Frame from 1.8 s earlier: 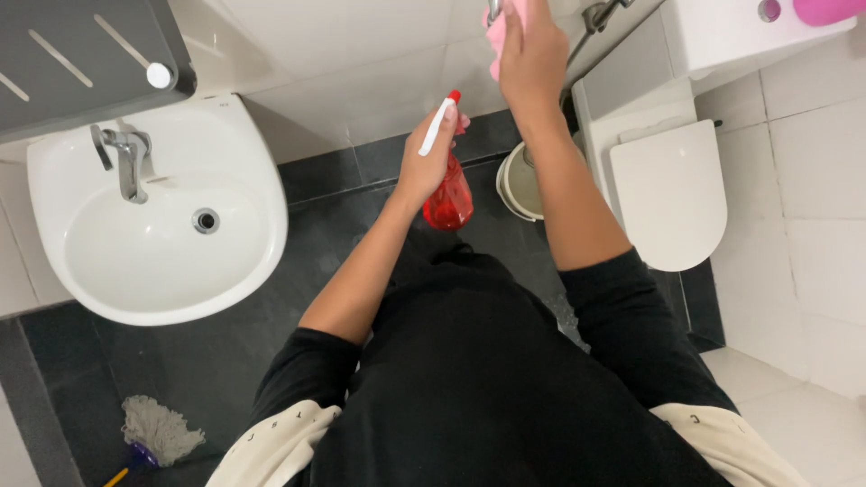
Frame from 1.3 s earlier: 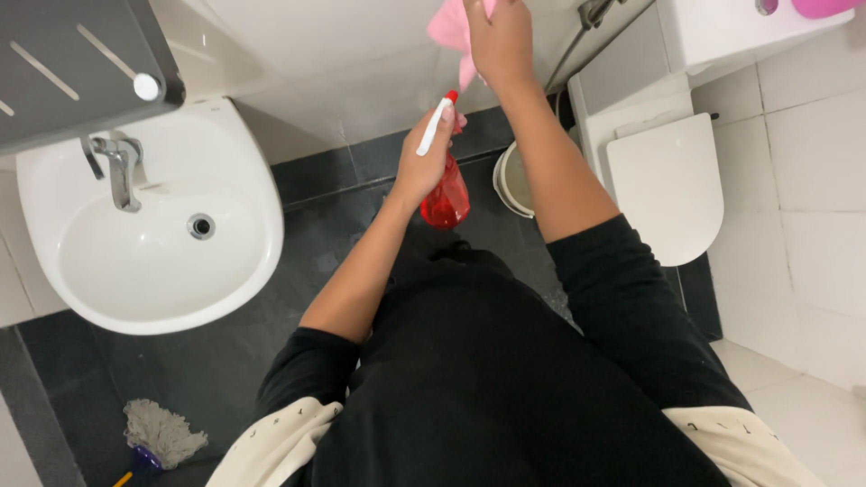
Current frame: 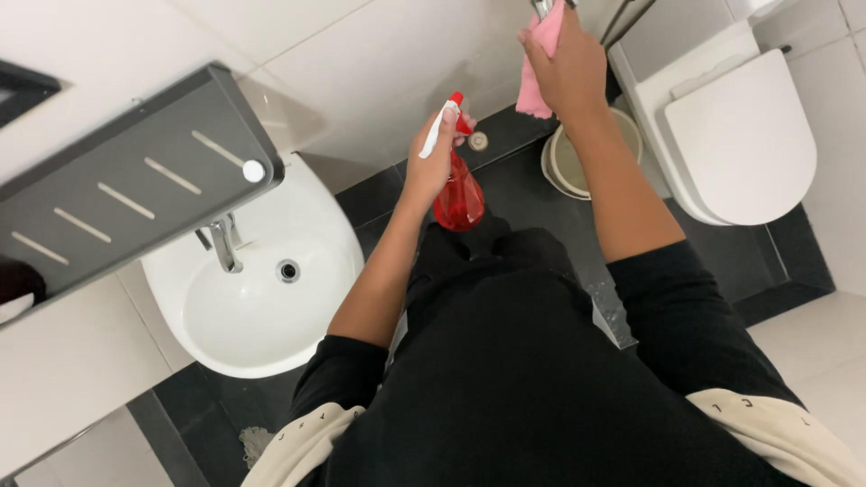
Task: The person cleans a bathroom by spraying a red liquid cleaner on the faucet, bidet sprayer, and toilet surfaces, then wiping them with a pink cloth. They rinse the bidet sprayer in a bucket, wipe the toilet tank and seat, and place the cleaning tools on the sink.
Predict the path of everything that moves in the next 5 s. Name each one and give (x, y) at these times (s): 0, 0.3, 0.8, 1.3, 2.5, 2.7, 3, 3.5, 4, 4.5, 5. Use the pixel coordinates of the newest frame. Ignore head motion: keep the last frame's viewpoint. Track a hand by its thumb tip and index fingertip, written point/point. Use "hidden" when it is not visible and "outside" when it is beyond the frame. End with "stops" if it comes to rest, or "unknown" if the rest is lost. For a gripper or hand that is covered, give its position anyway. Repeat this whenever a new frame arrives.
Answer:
red spray bottle: (457, 183) (450, 183) (441, 164) (447, 165) (435, 160) (437, 159) (435, 160) (430, 153) (439, 157) (446, 153) (453, 154)
pink cloth: (537, 68) (556, 108) (468, 21) (403, 22) (397, 32) (396, 32) (408, 31) (370, 51) (386, 58) (416, 30) (454, 39)
left hand: (445, 110)/(467, 118) (448, 114)/(469, 124) (397, 104)/(423, 99) (398, 118)/(420, 107) (379, 118)/(405, 106) (381, 118)/(407, 106) (382, 118)/(405, 106) (377, 115)/(399, 105) (380, 119)/(406, 107) (388, 109)/(415, 101) (405, 111)/(427, 104)
right hand: (520, 35)/(558, 5) (539, 87)/(546, 79) outside outside outside outside outside (377, 41)/(356, 31) (333, 23)/(359, 19) outside outside

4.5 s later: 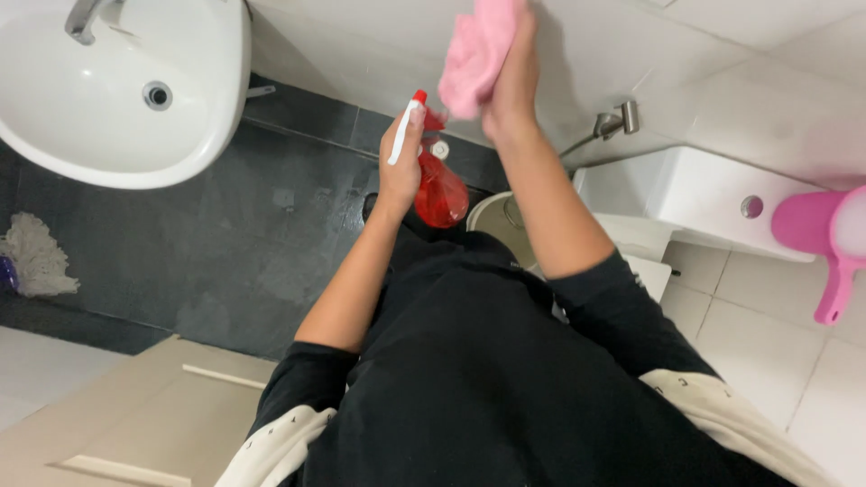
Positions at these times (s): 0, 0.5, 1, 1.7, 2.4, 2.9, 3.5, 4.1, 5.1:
red spray bottle: (437, 177) (441, 181) (436, 172) (448, 180) (428, 209) (430, 229) (429, 255) (490, 263) (600, 256)
pink cloth: (476, 57) (502, 90) (523, 85) (516, 113) (485, 110) (466, 107) (563, 321) (560, 263) (631, 217)
left hand: (413, 107)/(437, 114) (426, 119)/(445, 123) (439, 101)/(457, 107) (454, 107)/(466, 116) (416, 146)/(433, 145) (427, 172)/(437, 165) (436, 216)/(441, 204) (524, 252)/(512, 231) (615, 194)/(604, 181)
right hand: (524, 8)/(476, 9) (551, 24)/(488, 29) (566, 37)/(542, 39) (555, 72)/(528, 65) (499, 79)/(475, 52) (468, 118)/(478, 117) (571, 309)/(566, 305) (570, 270)/(582, 255) (633, 225)/(606, 187)

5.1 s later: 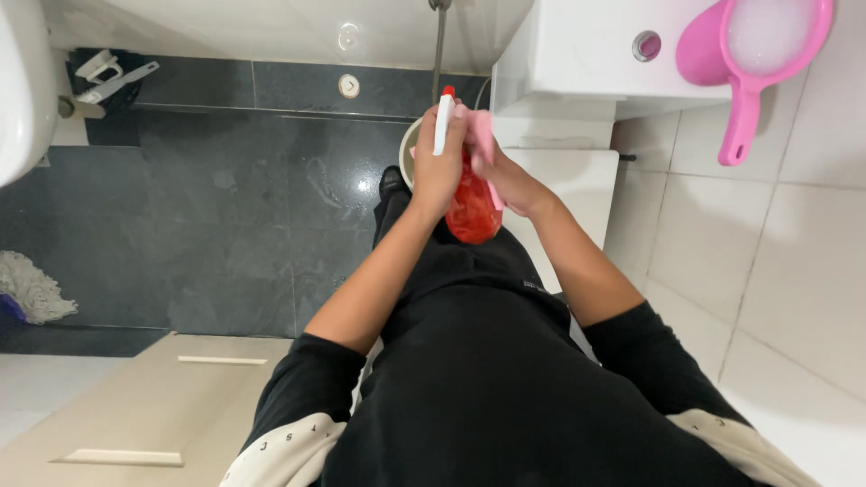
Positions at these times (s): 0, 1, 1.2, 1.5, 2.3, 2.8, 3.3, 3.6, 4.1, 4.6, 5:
red spray bottle: (468, 189) (584, 196) (583, 196) (581, 200) (510, 163) (473, 174) (490, 171) (492, 170) (499, 172) (498, 176) (489, 170)
pink cloth: (482, 142) (530, 178) (535, 175) (536, 180) (487, 122) (460, 133) (467, 137) (468, 136) (475, 125) stops
metal bidet sprayer with hose: (440, 4) hidden hidden hidden (427, 36) (449, 43) (456, 49) (444, 62) (442, 78) (442, 77) (429, 80)
right hand: (477, 153)/(458, 111) (583, 179)/(557, 117) (583, 181)/(565, 124) (581, 190)/(556, 139) (518, 125)/(502, 79) (465, 147)/(460, 93) (485, 131)/(469, 92) (489, 125)/(473, 85) (463, 114)/(457, 106) (463, 115)/(465, 114) (466, 115)/(467, 115)

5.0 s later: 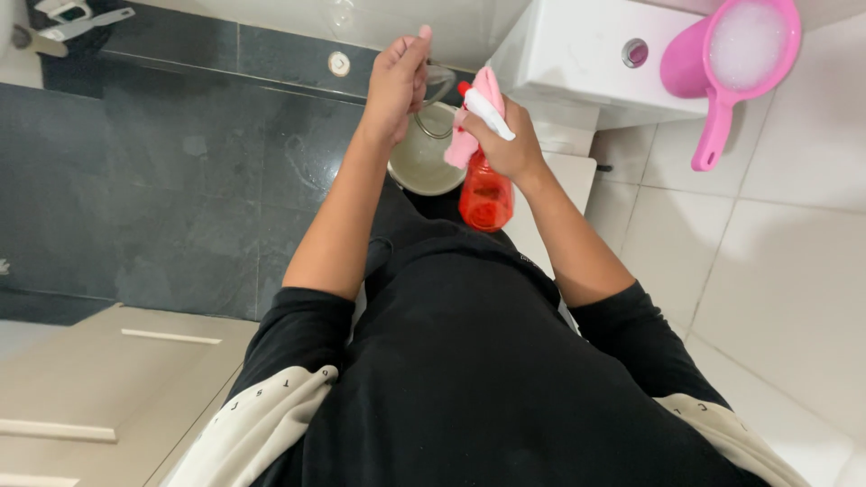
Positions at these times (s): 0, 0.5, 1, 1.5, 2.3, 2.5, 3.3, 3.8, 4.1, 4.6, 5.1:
red spray bottle: (486, 173) (478, 179) (596, 108) (623, 45) (615, 30) stops
pink cloth: (470, 124) (465, 125) (609, 66) (694, 28) (614, 96) (515, 143) (367, 104) (427, 73) (341, 84) (423, 69) (383, 97)
metal bidet sprayer with hose: (430, 74) (417, 67) (376, 63) (334, 59) (299, 95) (320, 94) (369, 114) (339, 146) (308, 104) (374, 114) (373, 100)
left hand: (426, 31)/(422, 55) (371, 28)/(389, 55) outside/(194, 41) (346, 65)/(341, 44) (301, 111)/(288, 84) (320, 105)/(303, 92) (374, 116)/(363, 114) (339, 151)/(328, 139) (315, 107)/(306, 106) (368, 125)/(352, 114) (378, 119)/(363, 93)
right hand: (463, 116)/(463, 116) (458, 124)/(461, 115) (621, 43)/(626, 43) (673, 15)/(726, 11) (628, 70)/(675, 72) (554, 118)/(538, 117) (374, 94)/(363, 99) (426, 39)/(426, 52) (359, 57)/(338, 74) (419, 53)/(404, 58) (386, 83)/(357, 87)

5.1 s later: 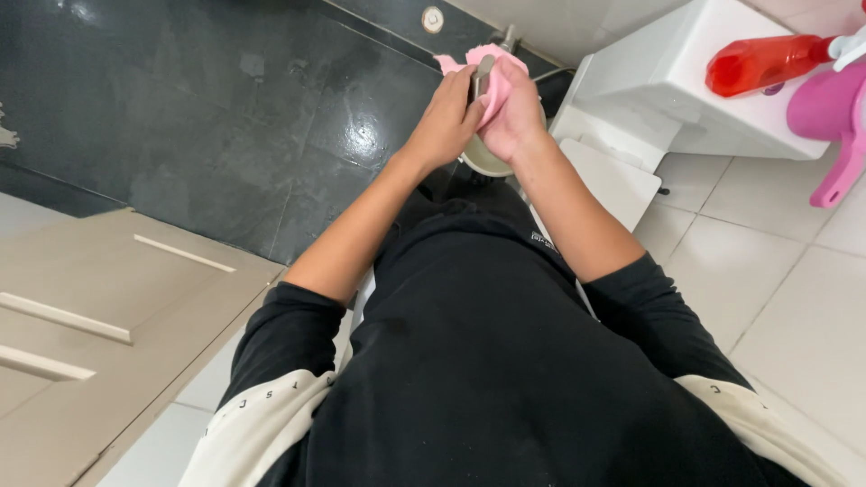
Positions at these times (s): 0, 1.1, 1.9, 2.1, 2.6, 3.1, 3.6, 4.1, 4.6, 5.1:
pink cloth: (492, 76) (463, 78) (502, 116) (544, 81) (464, 104) (465, 109) (548, 58) (439, 96) (547, 70) (495, 88)
metal bidet sprayer with hose: (482, 77) (453, 109) (450, 112) (447, 106) (451, 118) (456, 131) (420, 147) (423, 138) (343, 138) (460, 120)
left hand: (483, 98)/(473, 68) (432, 81)/(461, 114) (461, 98)/(472, 103) (474, 115)/(464, 107) (484, 155)/(494, 143) (473, 152)/(474, 131) (429, 183)/(427, 176) (456, 152)/(444, 144) (351, 143)/(369, 132) (451, 125)/(454, 127)
right hand: (500, 62)/(468, 60) (442, 99)/(463, 73) (500, 117)/(499, 95) (567, 68)/(543, 65) (457, 109)/(460, 96) (496, 70)/(436, 100) (552, 22)/(543, 43) (450, 70)/(432, 94) (566, 35)/(555, 47) (506, 65)/(489, 64)

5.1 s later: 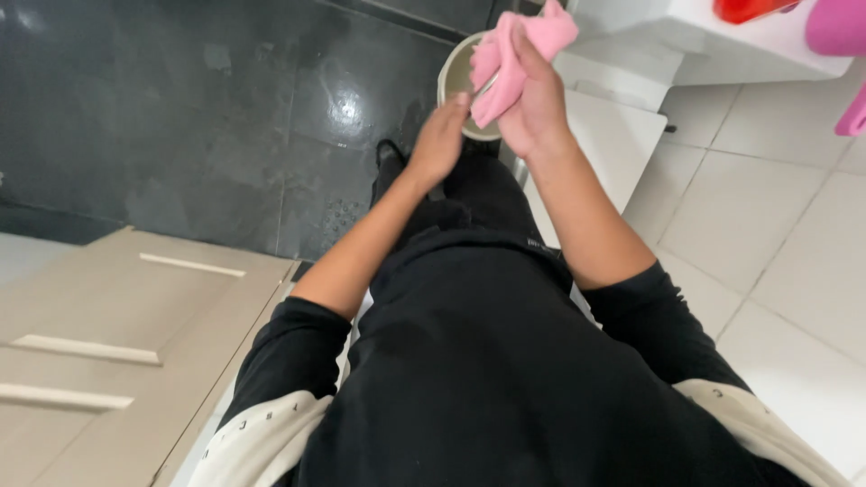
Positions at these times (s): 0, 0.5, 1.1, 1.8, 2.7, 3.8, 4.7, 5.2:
pink cloth: (511, 61) (558, 51) (541, 55) (513, 75) (485, 101) (525, 62) (488, 77) (515, 46)
metal bidet sprayer with hose: (474, 97) (472, 125) (481, 121) (490, 119) hidden (479, 122) (458, 119) (471, 104)
left hand: (466, 105)/(467, 106) (470, 113)/(459, 151) (482, 113)/(468, 147) (489, 114)/(486, 147) (482, 133)/(482, 157) (492, 135)/(475, 142) (480, 122)/(477, 118) (492, 110)/(475, 102)
right hand: (523, 35)/(502, 35) (573, 6)/(558, 22) (553, 22)/(532, 34) (518, 45)/(504, 58) (482, 84)/(476, 85) (536, 28)/(515, 41) (493, 53)/(473, 52) (523, 14)/(503, 16)

